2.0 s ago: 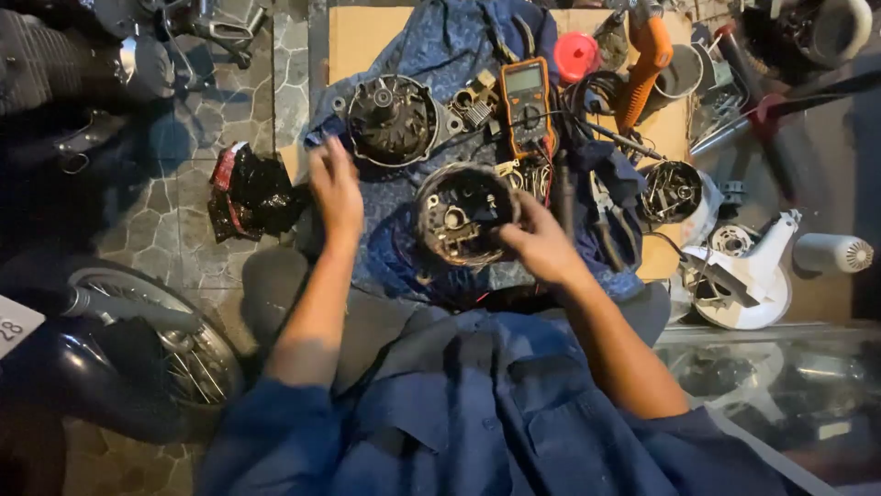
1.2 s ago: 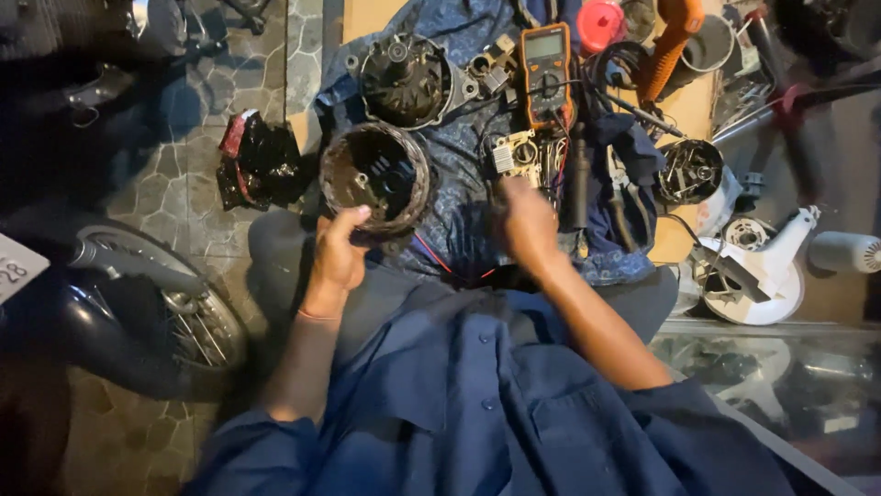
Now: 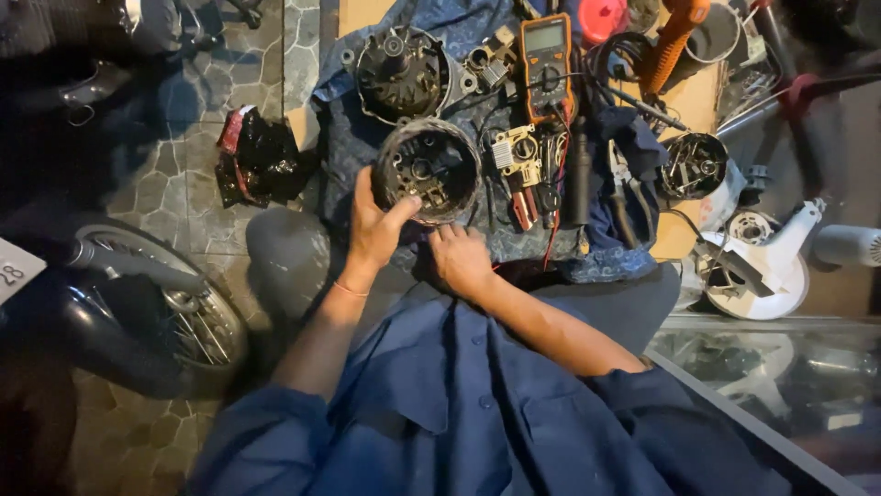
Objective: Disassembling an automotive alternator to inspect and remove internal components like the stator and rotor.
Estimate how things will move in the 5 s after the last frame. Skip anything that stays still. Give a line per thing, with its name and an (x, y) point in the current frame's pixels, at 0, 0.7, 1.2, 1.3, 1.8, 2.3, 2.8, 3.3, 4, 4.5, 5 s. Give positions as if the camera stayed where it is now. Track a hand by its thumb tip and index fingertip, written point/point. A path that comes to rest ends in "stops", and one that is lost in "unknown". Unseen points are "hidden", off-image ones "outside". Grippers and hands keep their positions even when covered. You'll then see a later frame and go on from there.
round alternator housing with stator: (428, 171) (425, 175) (439, 181) (437, 179) (424, 182) (437, 182) stops
red multimeter test lead: (546, 258) (553, 258) (638, 196) stops
left hand: (422, 203)/(396, 174) (416, 197)/(394, 167) (433, 201)/(410, 178) (429, 199)/(407, 180) (426, 197)/(399, 174) (438, 200)/(404, 165) (448, 200)/(407, 168) (449, 209)/(404, 171) stops
right hand: (440, 246)/(437, 236) (577, 265)/(569, 262) (543, 185)/(568, 172) (515, 192)/(541, 164) (515, 175)/(534, 146) (580, 150)/(589, 138) (561, 150)/(567, 128) (535, 150)/(531, 132) (516, 141)/(523, 150) (518, 142)/(525, 146) (521, 155)/(508, 141)

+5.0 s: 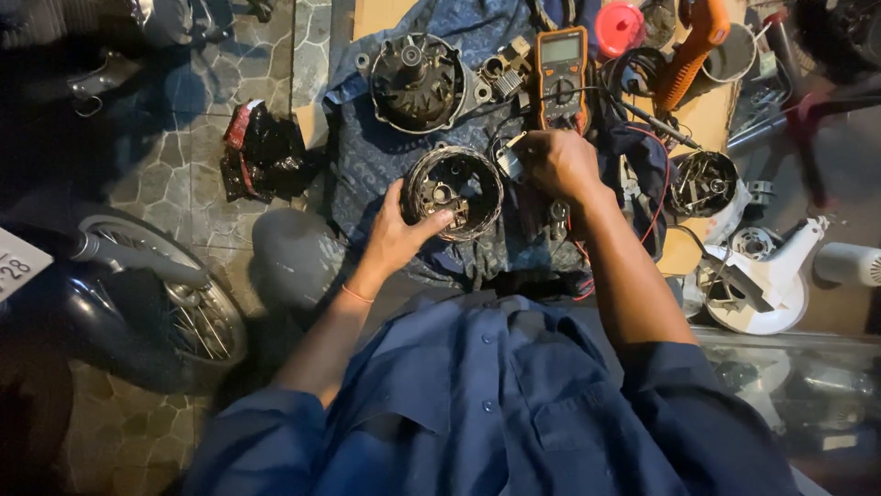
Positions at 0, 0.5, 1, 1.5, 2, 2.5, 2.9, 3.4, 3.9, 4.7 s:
cream voltage regulator with finned heat sink: (518, 156) (518, 157) (519, 157) (520, 158) (518, 159) (518, 159) (519, 159) (521, 159) (579, 195) (537, 223)
left hand: (468, 216)/(413, 177) (472, 216)/(416, 177) (473, 215)/(417, 177) (471, 215)/(415, 176) (471, 218)/(414, 179) (471, 217)/(415, 180) (470, 218)/(413, 180) (469, 223)/(422, 187) (449, 205)/(423, 194) (453, 216)/(422, 202)
right hand: (533, 164)/(520, 150) (534, 172)/(527, 148) (536, 161)/(542, 145) (538, 161)/(537, 147) (531, 166)/(522, 149) (531, 165)/(523, 152) (545, 178)/(557, 162) (531, 182)/(546, 162) (599, 190)/(591, 178) (570, 188)/(525, 175)

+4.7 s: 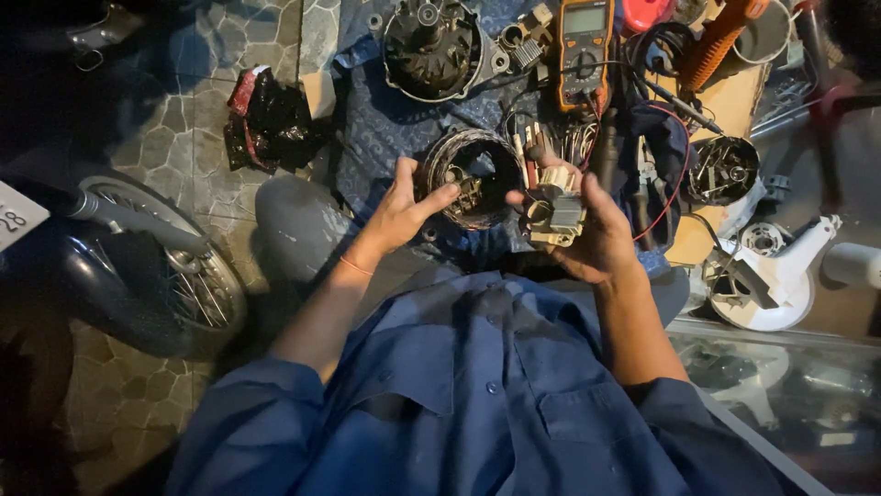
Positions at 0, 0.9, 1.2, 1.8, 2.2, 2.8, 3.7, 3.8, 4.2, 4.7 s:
round alternator housing with stator: (471, 178) (471, 177) (471, 177) (470, 177) (472, 182) (472, 191) (475, 151) (472, 160) (476, 163) (468, 178)
cream voltage regulator with finned heat sink: (555, 207) (552, 212) (547, 196) (516, 191) (511, 192) (511, 194) (541, 155) (539, 157) (525, 169) (505, 174)
left hand: (467, 194)/(434, 178) (465, 203)/(444, 179) (468, 199)/(433, 180) (466, 194)/(431, 177) (481, 214)/(439, 191) (493, 218)/(432, 159) (481, 184)/(449, 163) (482, 189)/(447, 167) (467, 177)/(443, 157) (464, 205)/(429, 172)
right hand: (594, 172)/(546, 155) (559, 252)/(541, 159) (555, 227)/(541, 168) (500, 222)/(524, 154) (493, 219)/(523, 156) (501, 223)/(516, 160) (555, 179)/(575, 141) (552, 182)/(575, 135) (518, 217)/(536, 154) (499, 221)/(520, 156)

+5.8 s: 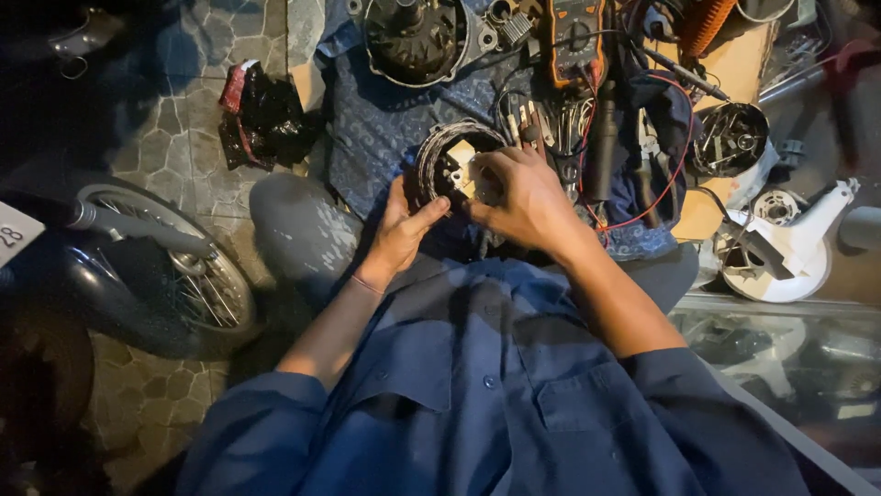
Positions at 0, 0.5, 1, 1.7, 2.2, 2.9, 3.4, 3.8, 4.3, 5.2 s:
cream voltage regulator with finned heat sink: (467, 169) (458, 165) (473, 168) (483, 167) (505, 165) (467, 183) (462, 177) (462, 176) (468, 176) (459, 184)
right hand: (469, 211)/(478, 168) (460, 203)/(470, 157) (478, 214)/(488, 164) (486, 208)/(497, 157) (506, 215)/(517, 153) (490, 228)/(488, 181) (487, 223)/(487, 178) (477, 220)/(476, 163) (486, 224)/(489, 168) (482, 213)/(477, 175)

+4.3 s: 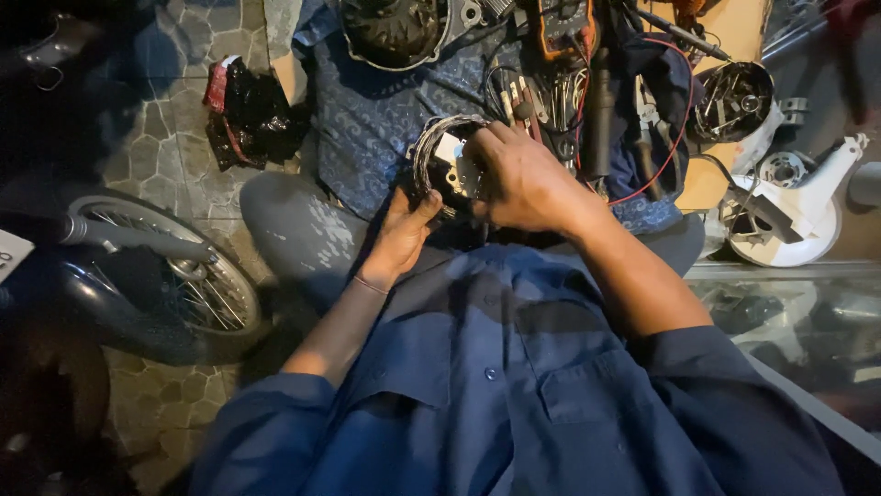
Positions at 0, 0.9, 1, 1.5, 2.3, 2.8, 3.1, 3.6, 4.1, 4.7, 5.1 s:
left hand: (442, 193)/(432, 178) (445, 191)/(435, 167) (446, 191)/(435, 165) (444, 192)/(434, 166) (445, 192)/(433, 168) (464, 212)/(438, 176) (448, 181)/(453, 143) (458, 176)/(453, 148) (463, 165)/(441, 137) (457, 189)/(429, 137) (466, 192)/(432, 137)
right hand: (480, 213)/(479, 154) (474, 202)/(467, 163) (473, 195)/(464, 169) (477, 155)/(464, 149) (463, 155)/(475, 156) (463, 163)/(472, 162) (468, 179)/(477, 166) (478, 181)/(483, 170) (476, 174)/(470, 168) (474, 162)/(475, 163) (481, 156)/(483, 160)

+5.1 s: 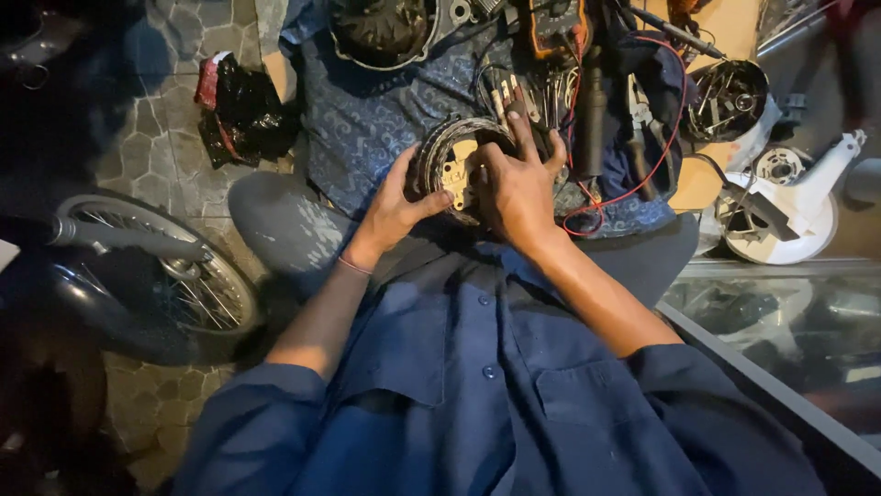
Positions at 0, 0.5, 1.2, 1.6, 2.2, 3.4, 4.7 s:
round alternator housing with stator: (463, 171) (459, 165) (468, 169) (476, 169) (487, 211) (468, 187) (440, 153)
left hand: (462, 197)/(428, 139) (472, 189)/(428, 145) (480, 205)/(430, 156) (494, 216)/(413, 149) (502, 267)/(432, 218) (446, 195)/(432, 164) (432, 164)/(405, 144)
right hand: (477, 159)/(479, 163) (473, 176)/(488, 171) (470, 192)/(471, 176) (493, 194)/(503, 183) (499, 230)/(511, 210) (476, 214)/(494, 178) (447, 206)/(471, 171)

